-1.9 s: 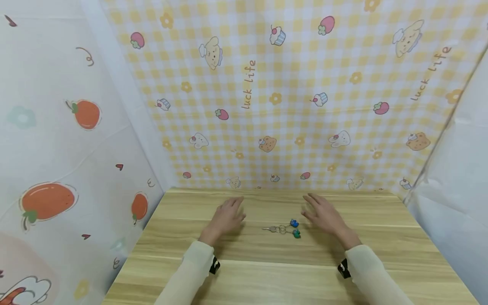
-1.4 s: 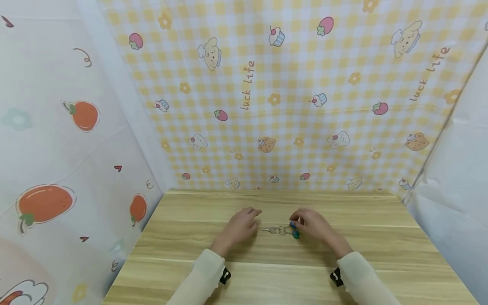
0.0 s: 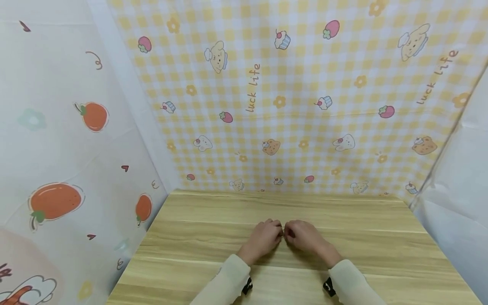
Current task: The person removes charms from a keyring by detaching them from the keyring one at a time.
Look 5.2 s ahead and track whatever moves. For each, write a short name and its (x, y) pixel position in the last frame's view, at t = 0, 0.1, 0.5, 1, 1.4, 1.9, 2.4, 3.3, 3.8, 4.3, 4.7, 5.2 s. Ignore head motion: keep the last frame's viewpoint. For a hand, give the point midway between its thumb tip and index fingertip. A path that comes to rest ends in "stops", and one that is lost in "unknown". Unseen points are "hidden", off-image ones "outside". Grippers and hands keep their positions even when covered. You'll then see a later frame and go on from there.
left hand: (279, 238) (279, 238) (278, 238) (276, 233) (278, 230) stops
right hand: (285, 238) (285, 238) (284, 237) (285, 234) (285, 230) (284, 227) (283, 226) (281, 230) (281, 228) (281, 234) (282, 231) (282, 229)

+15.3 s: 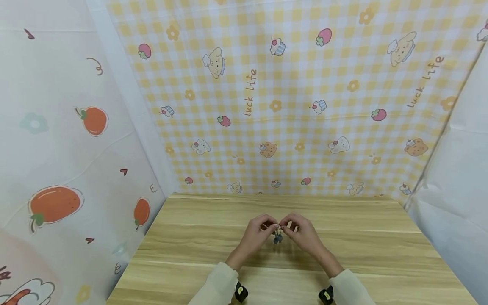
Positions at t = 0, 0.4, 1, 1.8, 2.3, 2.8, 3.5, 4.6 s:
green charm with small ring: (280, 238) (285, 232) (289, 232) (317, 224) (336, 224) (344, 223) (343, 223) hidden
right hand: (278, 229) (283, 226) (294, 225) (322, 217) (341, 218) (354, 221) (361, 228) (315, 222)

